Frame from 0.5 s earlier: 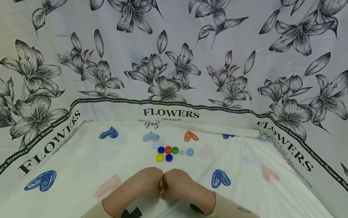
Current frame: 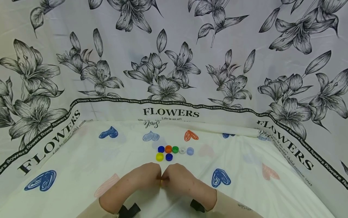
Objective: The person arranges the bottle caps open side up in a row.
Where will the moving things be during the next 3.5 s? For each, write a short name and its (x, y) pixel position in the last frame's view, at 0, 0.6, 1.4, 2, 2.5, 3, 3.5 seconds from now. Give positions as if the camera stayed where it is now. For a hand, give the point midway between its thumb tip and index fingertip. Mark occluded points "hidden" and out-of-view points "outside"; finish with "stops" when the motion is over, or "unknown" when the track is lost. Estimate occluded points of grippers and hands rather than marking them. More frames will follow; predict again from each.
translucent amber-yellow bottle cap: (162, 182) (169, 167) (178, 159) stops
green bottle cap: hidden (142, 186) (142, 186) (142, 186) (148, 185) (166, 186) hidden
left hand: (155, 183) (165, 168) (170, 170) (148, 179) (143, 186) (161, 188) unknown
right hand: (157, 185) (168, 168) (178, 158) (176, 158) (168, 176) (166, 191) unknown

